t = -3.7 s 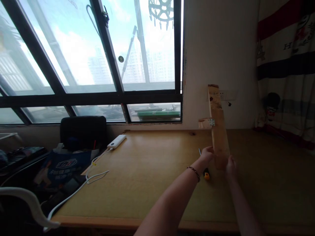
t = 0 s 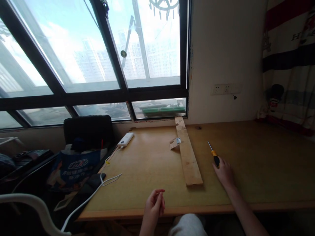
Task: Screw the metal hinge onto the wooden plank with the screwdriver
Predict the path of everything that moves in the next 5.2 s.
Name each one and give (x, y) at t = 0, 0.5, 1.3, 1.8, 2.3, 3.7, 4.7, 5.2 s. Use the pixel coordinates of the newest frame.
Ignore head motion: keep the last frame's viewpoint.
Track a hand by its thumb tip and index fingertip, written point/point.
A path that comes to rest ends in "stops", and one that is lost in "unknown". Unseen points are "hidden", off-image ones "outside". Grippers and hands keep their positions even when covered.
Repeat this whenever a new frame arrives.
yellow and black screwdriver: (215, 156) (211, 143) (202, 145) (198, 128) (187, 125) (180, 129) (183, 127) (183, 127)
left hand: (164, 192)/(166, 194) (165, 193)/(165, 197) (177, 141)/(179, 140) stops
right hand: (214, 163)/(217, 156) (223, 146)/(218, 146) (212, 145)/(204, 146) (198, 126)/(200, 127) (186, 122)/(191, 121) (177, 130)/(181, 124) (179, 128)/(182, 127) (178, 127)/(183, 126)

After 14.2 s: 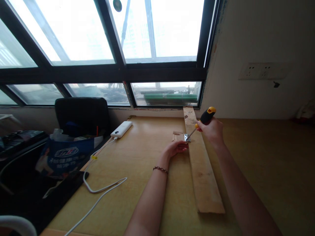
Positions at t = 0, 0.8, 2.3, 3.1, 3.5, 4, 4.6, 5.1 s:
yellow and black screwdriver: (202, 121) (205, 121) (209, 121) (207, 121) (218, 119) (228, 163) (228, 168) (228, 168)
right hand: (197, 121)/(202, 120) (197, 121)/(202, 120) (201, 118)/(205, 120) (194, 121)/(200, 122) (202, 116)/(206, 118) (227, 157)/(216, 152) (194, 149)/(193, 130) (184, 144)/(183, 131)

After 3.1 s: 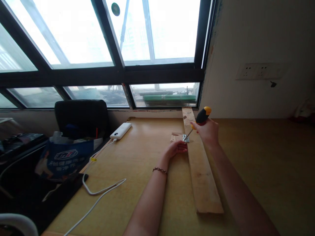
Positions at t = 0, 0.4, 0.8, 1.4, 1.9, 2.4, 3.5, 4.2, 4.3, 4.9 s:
yellow and black screwdriver: (198, 121) (207, 118) (223, 161) (219, 163) stops
left hand: (184, 143)/(186, 144) (184, 143)/(186, 144) (185, 143)/(187, 144) (185, 143)/(187, 144) (184, 143)/(186, 144) (170, 132)/(167, 127) (176, 130)/(176, 130) (167, 133)/(173, 142) (167, 133)/(175, 143) (184, 139)/(182, 141)
right hand: (192, 122)/(198, 122) (199, 117)/(203, 119) (225, 157)/(214, 152) (193, 149)/(192, 131) (183, 145)/(182, 132) (181, 146)/(182, 134) (181, 147)/(182, 134) (180, 144)/(182, 133) stops

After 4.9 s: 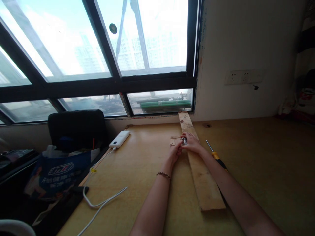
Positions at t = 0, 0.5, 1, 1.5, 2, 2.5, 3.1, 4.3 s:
left hand: (183, 142)/(181, 144) (183, 142)/(181, 144) (183, 142)/(181, 143) (182, 141)/(182, 143) (183, 141)/(183, 143) (182, 142)/(181, 143) (173, 135)/(171, 137) (168, 135)/(168, 138)
right hand: (181, 147)/(181, 136) (183, 142)/(182, 135) (186, 140)/(181, 139) (184, 139)/(181, 138) (184, 140)/(182, 137) (182, 148)/(181, 138) stops

